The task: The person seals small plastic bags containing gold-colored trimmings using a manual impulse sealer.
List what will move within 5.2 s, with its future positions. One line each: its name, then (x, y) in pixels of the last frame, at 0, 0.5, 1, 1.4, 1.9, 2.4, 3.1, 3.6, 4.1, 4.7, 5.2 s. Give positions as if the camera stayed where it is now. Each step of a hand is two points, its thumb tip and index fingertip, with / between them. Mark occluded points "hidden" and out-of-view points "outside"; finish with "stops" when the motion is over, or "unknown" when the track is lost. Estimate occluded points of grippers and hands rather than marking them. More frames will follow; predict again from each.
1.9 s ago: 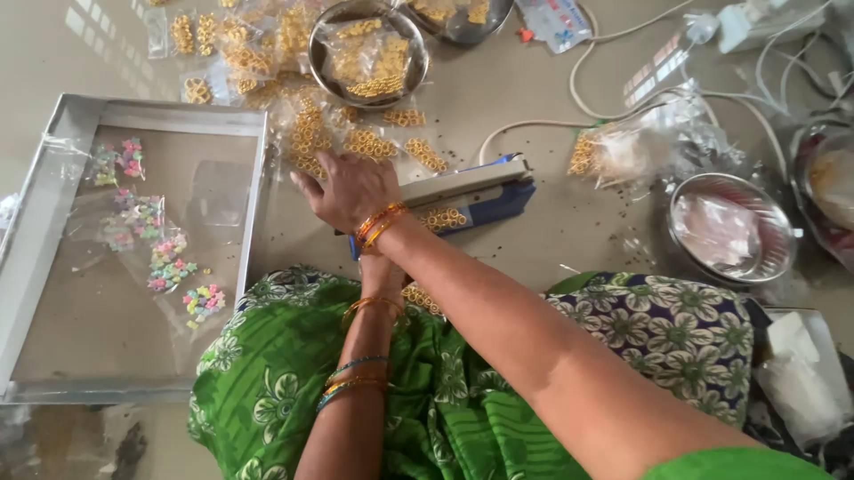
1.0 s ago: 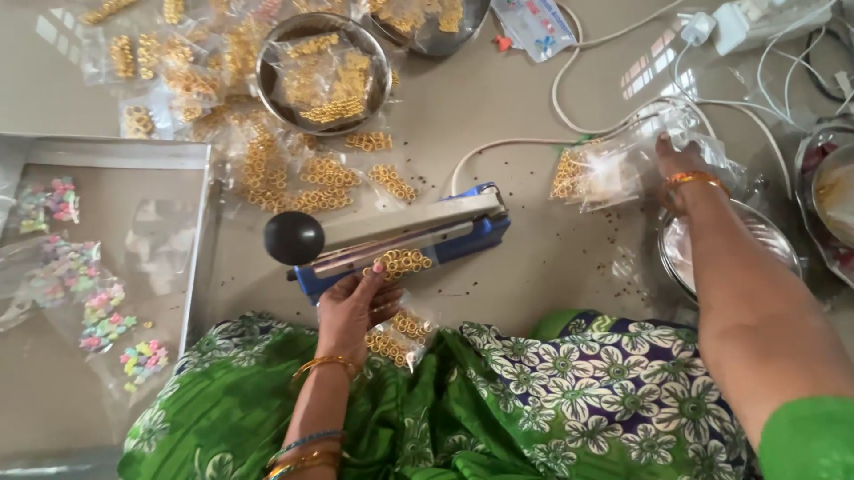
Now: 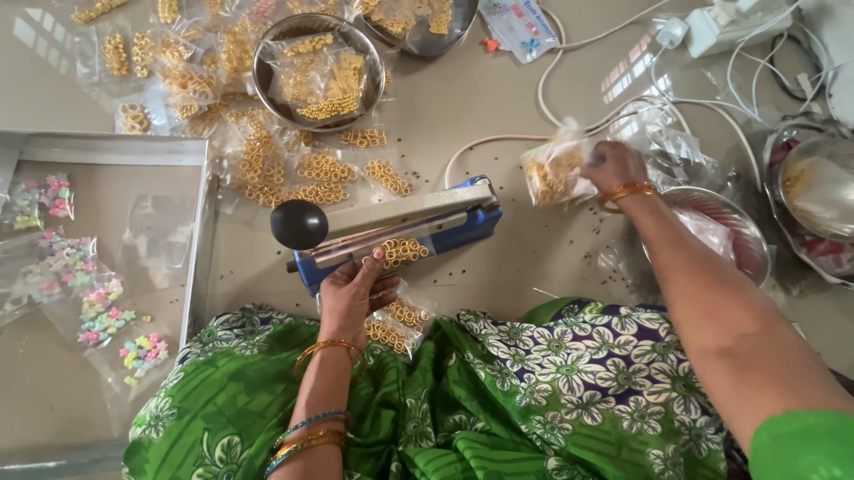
blue impulse sealer with black knob: (391, 231) (391, 231) (391, 231) (391, 231) (391, 231) (391, 231) (391, 231) (391, 231) (391, 231) (412, 221) (392, 197)
bunch of clear bags of gold trimmings: (558, 171) (547, 241) (548, 223) stops
small clear bag of gold rings: (403, 251) (406, 249) (402, 251) (397, 252) (396, 294) (396, 294) hidden hidden hidden hidden hidden
small clear bag of gold rings: hidden (625, 148) (625, 148) (627, 153) (605, 148) (643, 116) (411, 288) (406, 273) (406, 262) (411, 240) (415, 225)
left hand: (377, 253)/(383, 261) (382, 251)/(386, 258) (377, 250)/(380, 259) (370, 250)/(375, 256) (359, 287)/(336, 283) (365, 267)/(350, 271) (421, 279)/(421, 262) (375, 249)/(382, 254) (375, 245)/(384, 254) (375, 242)/(391, 238) (358, 225)/(366, 222)
right hand: (577, 172)/(597, 161) (567, 229)/(563, 206) (592, 157)/(590, 156) (640, 147)/(659, 163) (646, 161)/(640, 162) (670, 109)/(679, 103) (433, 240)/(438, 214) (421, 246)/(428, 242) (424, 235)/(434, 231) (238, 228)/(256, 170) (219, 234)/(241, 180)

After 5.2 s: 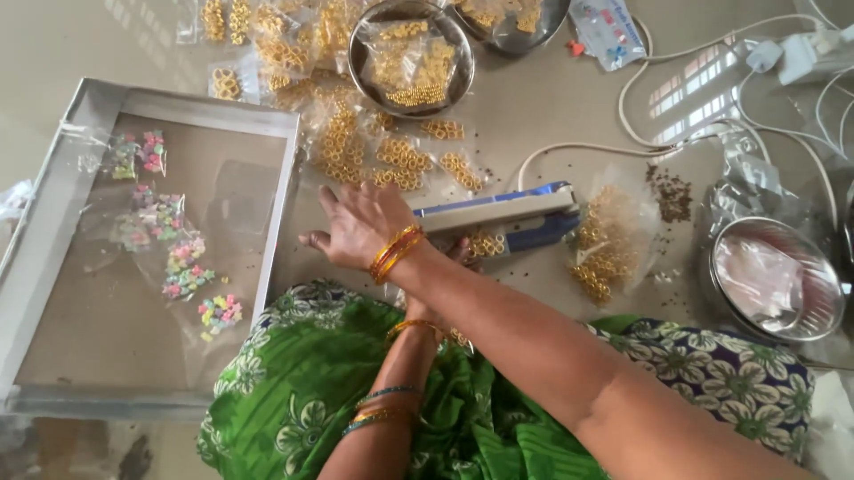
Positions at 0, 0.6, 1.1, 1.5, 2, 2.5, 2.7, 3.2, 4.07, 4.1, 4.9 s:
blue impulse sealer with black knob: (483, 221) (519, 243) (516, 277) (516, 277) (516, 277) (516, 277) (516, 277) (516, 277) (511, 275) (513, 275) (526, 296)
small clear bag of gold rings: (486, 245) (494, 254) (502, 262) (520, 271) (502, 358) hidden hidden hidden hidden hidden hidden
small clear bag of gold rings: hidden hidden (615, 303) (620, 286) (526, 311) (511, 300) (494, 296) (506, 288) (504, 289) (505, 289) (492, 275)
left hand: (426, 239)/(432, 235) (451, 241)/(455, 245) (474, 262)/(474, 265) (495, 276)/(490, 275) (511, 301)/(512, 291) (501, 287)/(501, 284) (470, 277)/(463, 280) (484, 285)/(481, 291) (472, 286)/(460, 286) (476, 291)/(459, 290) (439, 256)/(467, 271)
right hand: (306, 240)/(329, 185) (407, 236)/(399, 166) (615, 295)/(654, 277) (626, 289)/(629, 266) (527, 291)/(531, 272) (524, 278)/(520, 271) (509, 273)/(508, 270) (516, 262)/(530, 257) (335, 279)/(360, 242) (336, 281)/(365, 250) (507, 288)/(512, 258)

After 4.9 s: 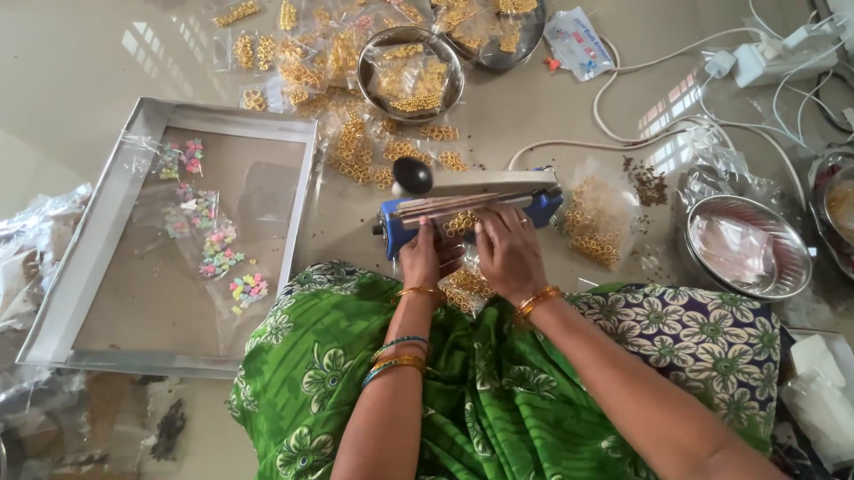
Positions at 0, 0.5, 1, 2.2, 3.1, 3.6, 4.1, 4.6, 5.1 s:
blue impulse sealer with black knob: (471, 201) (471, 201) (471, 201) (471, 201) (479, 217) (476, 212) (466, 213) stops
small clear bag of gold rings: (462, 223) (440, 228) (461, 270) hidden hidden hidden hidden hidden hidden
small clear bag of gold rings: hidden hidden (583, 246) (466, 251) (486, 245) (476, 236) (457, 231) (492, 230) (466, 272)
left hand: (421, 217)/(446, 232) (399, 214)/(431, 236) (421, 247)/(403, 242) (437, 230)/(434, 246) (454, 241)/(446, 229) (424, 249)/(437, 240) (438, 230)/(451, 235) (402, 227)/(433, 233) (462, 259)/(458, 269)
right hand: (472, 227)/(474, 201) (449, 237)/(445, 221) (589, 245)/(600, 217) (475, 230)/(488, 234) (317, 225)/(332, 182) (321, 211)/(345, 177) (449, 246)/(454, 207) (445, 246)/(436, 217) (604, 247)/(617, 209)

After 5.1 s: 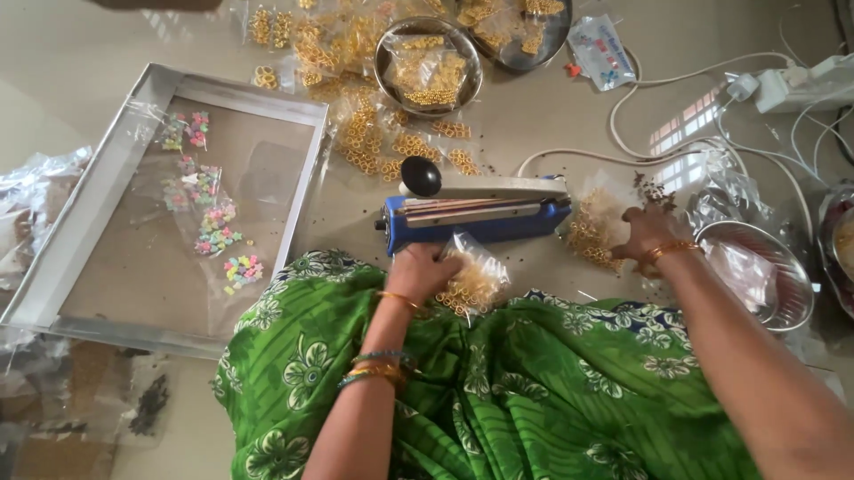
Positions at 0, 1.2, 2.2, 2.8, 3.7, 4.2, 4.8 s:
blue impulse sealer with black knob: (478, 205) (478, 205) (478, 205) (489, 219) (503, 227) (496, 213) (496, 213)
small clear bag of gold rings: (472, 267) (479, 290) hidden hidden hidden hidden hidden
small clear bag of gold rings: (596, 249) (488, 250) (480, 247) (491, 249) (494, 230) (509, 231) (499, 227)
left hand: (469, 253)/(464, 263) (479, 232)/(482, 225) (464, 241)/(462, 249) (456, 236)/(456, 227) (442, 241)/(436, 239) (422, 223)/(441, 237) (409, 221)/(438, 236)
right hand: (611, 256)/(627, 219) (501, 231)/(499, 228) (497, 224)/(507, 227) (337, 222)/(349, 187) (389, 216)/(408, 165) (450, 245)/(466, 211) (446, 250)/(444, 218)

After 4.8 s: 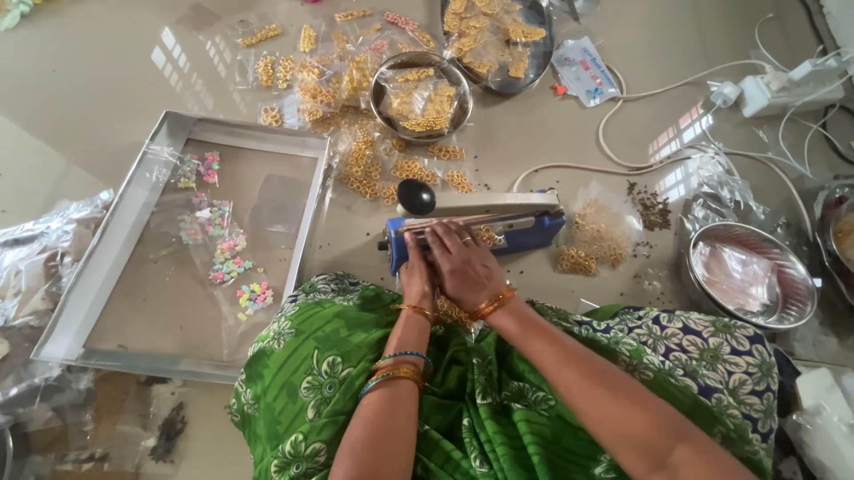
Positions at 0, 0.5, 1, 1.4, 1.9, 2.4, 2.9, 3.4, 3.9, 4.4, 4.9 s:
small clear bag of gold rings: (487, 236) (468, 234) (470, 259) (472, 285) hidden hidden hidden hidden hidden hidden hidden
small clear bag of gold rings: (576, 261) (576, 261) (576, 261) (565, 270) (490, 272) (480, 259) (478, 259) (475, 248) (473, 240) (473, 239) (459, 248)
left hand: (403, 237)/(432, 250) (438, 236)/(441, 251) (444, 240)/(449, 244) (443, 251)/(432, 245) (483, 261)/(480, 255) (462, 244)/(464, 246) (451, 243)/(455, 259) (464, 251)/(464, 257) (449, 240)/(447, 242) (449, 243)/(449, 240) (433, 244)/(450, 254)
right hand: (437, 260)/(433, 230) (569, 247)/(576, 215) (568, 249)/(573, 219) (570, 251)/(572, 241) (497, 242)/(503, 224) (487, 247)/(490, 247) (484, 243)/(495, 239) (441, 202)/(453, 182) (330, 214)/(349, 178) (339, 183)/(361, 155) (456, 267)/(463, 241)

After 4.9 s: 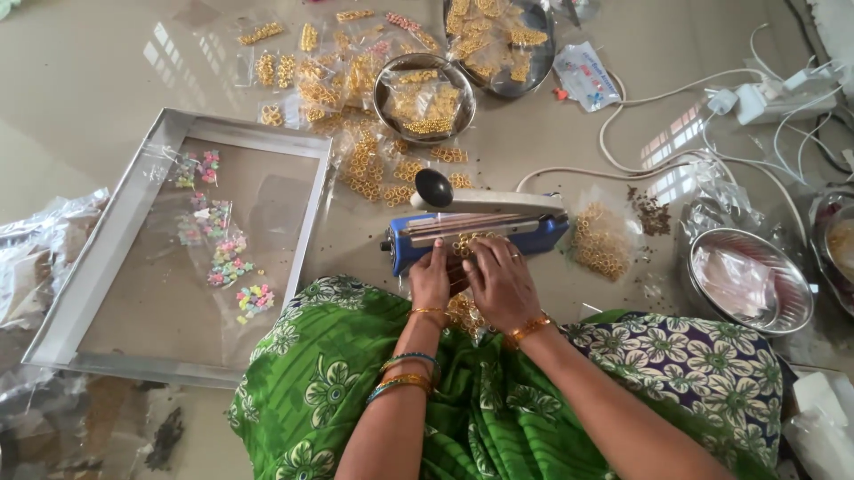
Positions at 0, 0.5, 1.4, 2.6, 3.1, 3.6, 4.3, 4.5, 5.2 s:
small clear bag of gold rings: (467, 244) (449, 242) (480, 292) hidden hidden hidden hidden hidden hidden
small clear bag of gold rings: hidden hidden (589, 260) (476, 267) (489, 259) (474, 252) (466, 245) (463, 246) (470, 244)
left hand: (439, 242)/(455, 252) (415, 240)/(440, 254) (460, 267)/(446, 269) (454, 255)/(454, 268) (440, 254)/(446, 256) (430, 251)/(434, 252) (434, 244)/(449, 252) (422, 244)/(443, 255) (455, 241)/(457, 249)
right hand: (464, 263)/(471, 238) (445, 249)/(453, 224) (591, 247)/(591, 242) (484, 241)/(490, 241) (351, 226)/(367, 186) (331, 213)/(361, 192) (488, 246)/(485, 233) (462, 258)/(482, 222) (583, 234)/(600, 234)

